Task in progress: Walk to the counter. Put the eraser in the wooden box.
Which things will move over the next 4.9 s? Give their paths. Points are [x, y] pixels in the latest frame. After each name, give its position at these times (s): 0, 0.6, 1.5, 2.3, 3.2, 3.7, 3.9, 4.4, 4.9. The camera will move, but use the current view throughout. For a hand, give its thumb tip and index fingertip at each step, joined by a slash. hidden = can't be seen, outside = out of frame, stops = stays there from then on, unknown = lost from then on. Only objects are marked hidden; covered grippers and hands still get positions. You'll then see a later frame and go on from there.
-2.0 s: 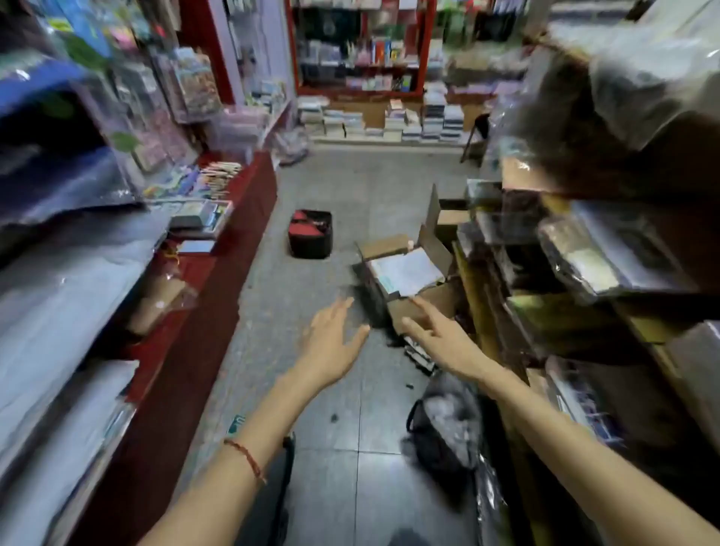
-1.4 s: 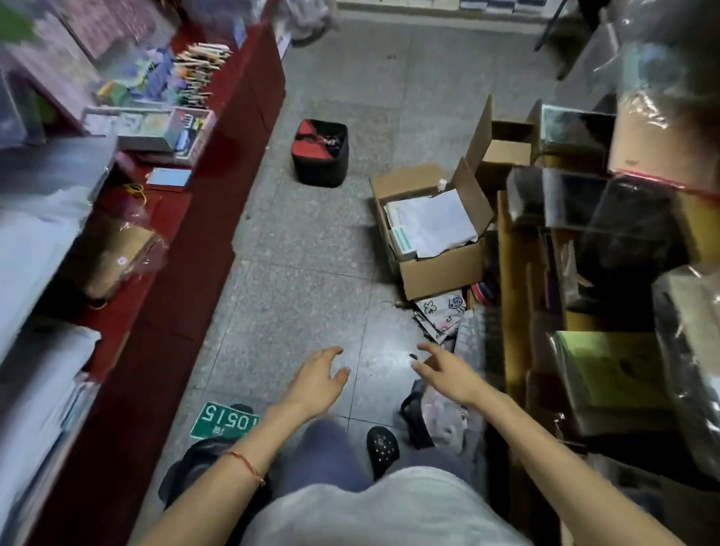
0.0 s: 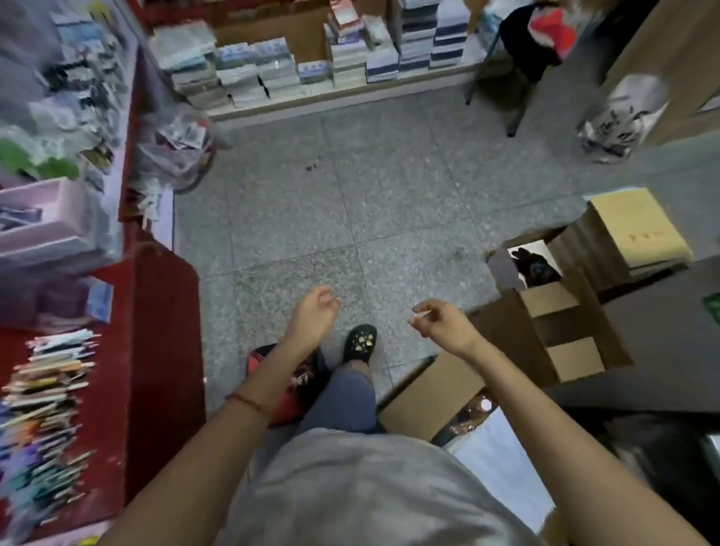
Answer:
left hand: [334, 299]/[336, 293] [355, 117]/[357, 118] outside outside outside outside outside outside outside
right hand: [409, 320]/[413, 315] [421, 103]/[421, 110] outside outside outside outside outside outside outside

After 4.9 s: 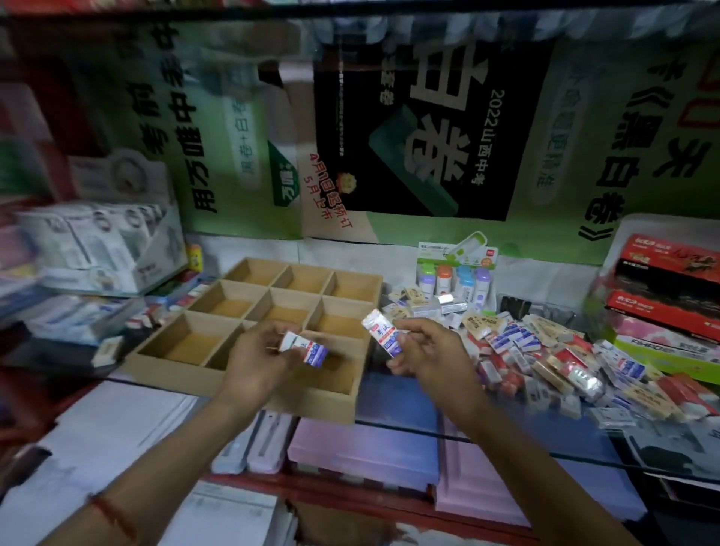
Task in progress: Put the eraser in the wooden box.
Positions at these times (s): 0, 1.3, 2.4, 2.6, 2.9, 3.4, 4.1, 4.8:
white and blue eraser: [304, 349] [318, 348] [316, 340] [319, 340] [334, 343] stops
white and blue eraser: [384, 333] [314, 353] [312, 349] [316, 351] [333, 353] [336, 350] [334, 346] [333, 341]
white and blue eraser: hidden hidden hidden hidden [450, 377] [453, 373] [341, 346] [336, 350]
left hand: [306, 350]/[304, 333] [302, 342]/[314, 319] [315, 348]/[322, 325] [316, 347]/[318, 324] [330, 341]/[328, 321] [329, 336]/[330, 318] [334, 339]/[341, 313] [338, 345]/[340, 314]
right hand: [400, 334]/[391, 326] [335, 341]/[331, 336] [322, 349]/[330, 342] [333, 351]/[329, 336] [468, 348]/[455, 349] [453, 370]/[456, 372] [342, 344]/[349, 335] [472, 368]/[451, 362]

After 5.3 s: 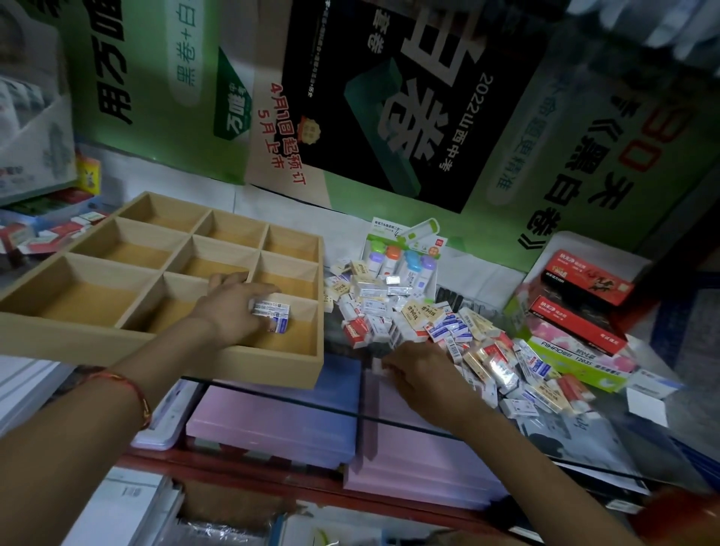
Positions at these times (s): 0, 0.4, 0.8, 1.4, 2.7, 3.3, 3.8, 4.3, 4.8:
white and blue eraser: [381, 365] [304, 312] [277, 313] [270, 323] [277, 328] hidden hidden hidden hidden
white and blue eraser: hidden hidden hidden hidden [414, 337] [364, 295] [278, 327] [272, 334] [268, 327]
white and blue eraser: hidden hidden hidden hidden [457, 319] [457, 301] [443, 305] [365, 277] [271, 338]
left hand: [273, 316]/[281, 280] [275, 306]/[283, 280] [269, 318]/[285, 275] [274, 324]/[286, 279] [409, 351]/[422, 315] [357, 306]/[361, 306] [272, 322]/[275, 314] [264, 326]/[269, 288] [248, 312]/[281, 302]
right hand: [397, 381]/[390, 375] [311, 312]/[295, 300] [276, 329]/[282, 313] [294, 329]/[279, 314] [453, 321]/[464, 309] [454, 306]/[454, 300] [445, 315]/[446, 312] [370, 280]/[371, 274] [293, 331]/[289, 329]

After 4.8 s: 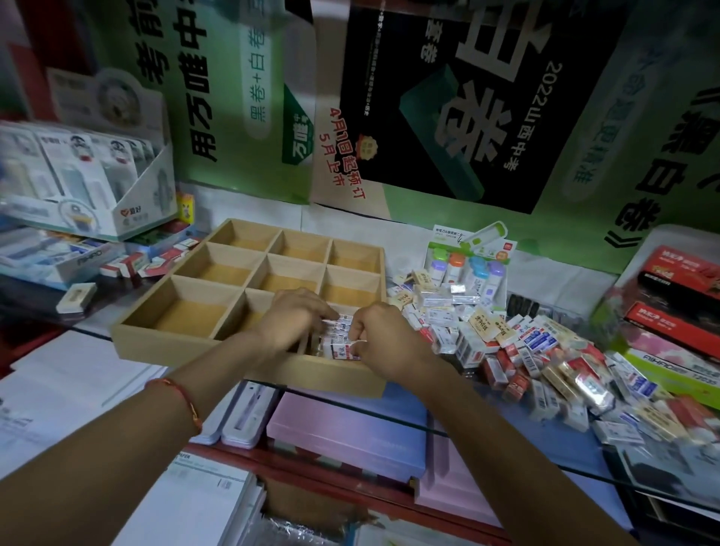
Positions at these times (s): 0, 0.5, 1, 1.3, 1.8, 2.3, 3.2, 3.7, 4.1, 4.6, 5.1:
white and blue eraser: [339, 349] [330, 326] [331, 335] [335, 344] [334, 350] [334, 350] hidden hidden hidden hidden hidden
white and blue eraser: hidden hidden hidden [531, 341] [527, 331] [528, 332] [324, 349] [337, 353] [332, 352] [332, 352] hidden
white and blue eraser: hidden hidden hidden hidden hidden hidden hidden hidden [561, 322] [536, 321] [342, 341]
left hand: [317, 324]/[347, 314] [331, 333]/[340, 303] [341, 342]/[351, 306] [338, 344]/[347, 309] [332, 313]/[347, 310] [332, 311]/[347, 308] [316, 354]/[345, 338] [325, 353]/[353, 311] unknown
right hand: [359, 342]/[355, 340] [335, 351]/[337, 343] [343, 354]/[339, 332] [397, 318]/[380, 314] [539, 345]/[517, 314] [520, 332]/[530, 336] [338, 355]/[348, 347] [394, 316]/[375, 314] [573, 327]/[564, 318] [556, 324]/[555, 320] [362, 335]/[354, 328]

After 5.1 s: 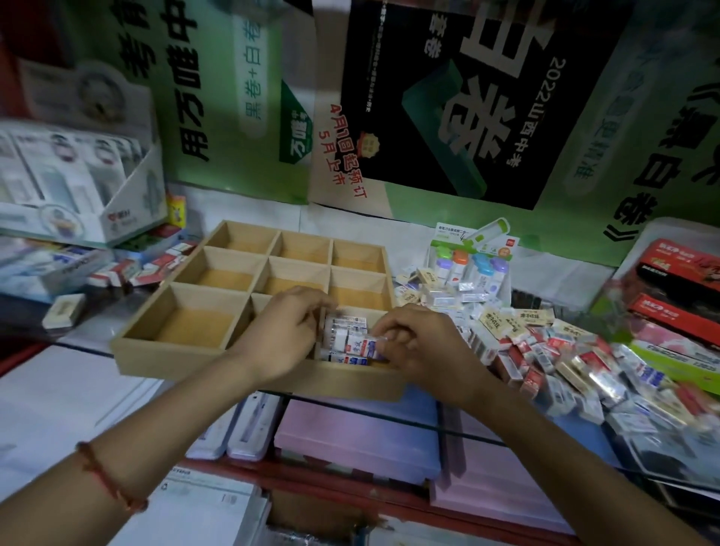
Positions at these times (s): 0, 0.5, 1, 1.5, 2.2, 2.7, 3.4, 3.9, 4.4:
white and blue eraser: [359, 346] [346, 355] [348, 357] [348, 353] [349, 353] [349, 351] [349, 350] [347, 350] hidden
left hand: [305, 312]/[335, 301] [327, 341]/[346, 321] [360, 375]/[346, 308] [349, 350]/[348, 317] [339, 358]/[343, 316] [338, 349]/[342, 314] [344, 326]/[344, 307] [349, 339]/[342, 304] [411, 327]/[407, 317]
right hand: [379, 339]/[371, 332] [367, 347]/[351, 351] [379, 339]/[358, 340] [359, 360]/[358, 333] [351, 365]/[352, 313] [350, 361]/[345, 314] [353, 357]/[349, 317] [370, 342]/[362, 328] [633, 330]/[617, 328]

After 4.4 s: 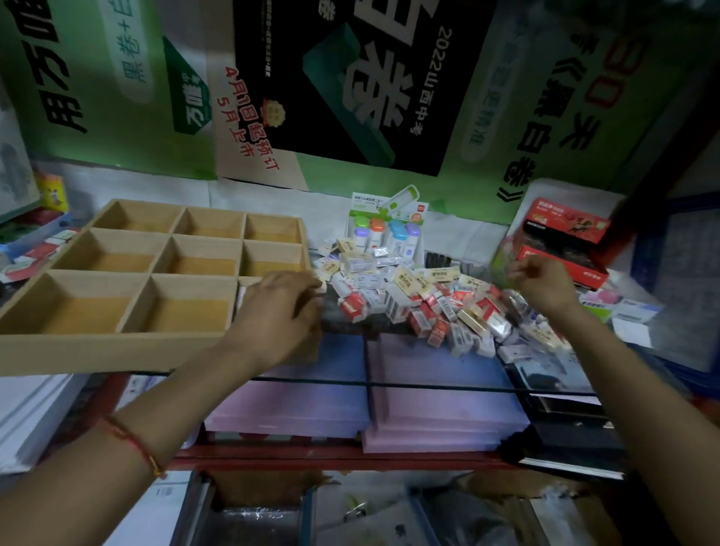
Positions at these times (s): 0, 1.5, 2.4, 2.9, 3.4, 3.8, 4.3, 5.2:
white and blue eraser: hidden [276, 290] [258, 319] [265, 325] hidden hidden hidden hidden
white and blue eraser: hidden [238, 283] [213, 290] [220, 288] [267, 278] [327, 272] [287, 309] hidden
left hand: [322, 293]/[321, 284] [220, 269]/[227, 260] [193, 281]/[197, 272] [209, 289]/[212, 277] [249, 274]/[252, 258] [293, 303]/[301, 299] [267, 311]/[286, 310] [297, 312]/[311, 292]
right hand: [516, 276]/[504, 276] [276, 282]/[277, 272] [268, 297]/[249, 297] [295, 289]/[294, 286] [282, 269]/[270, 248] [325, 280]/[323, 268] [284, 291]/[296, 289] [341, 289]/[334, 280]

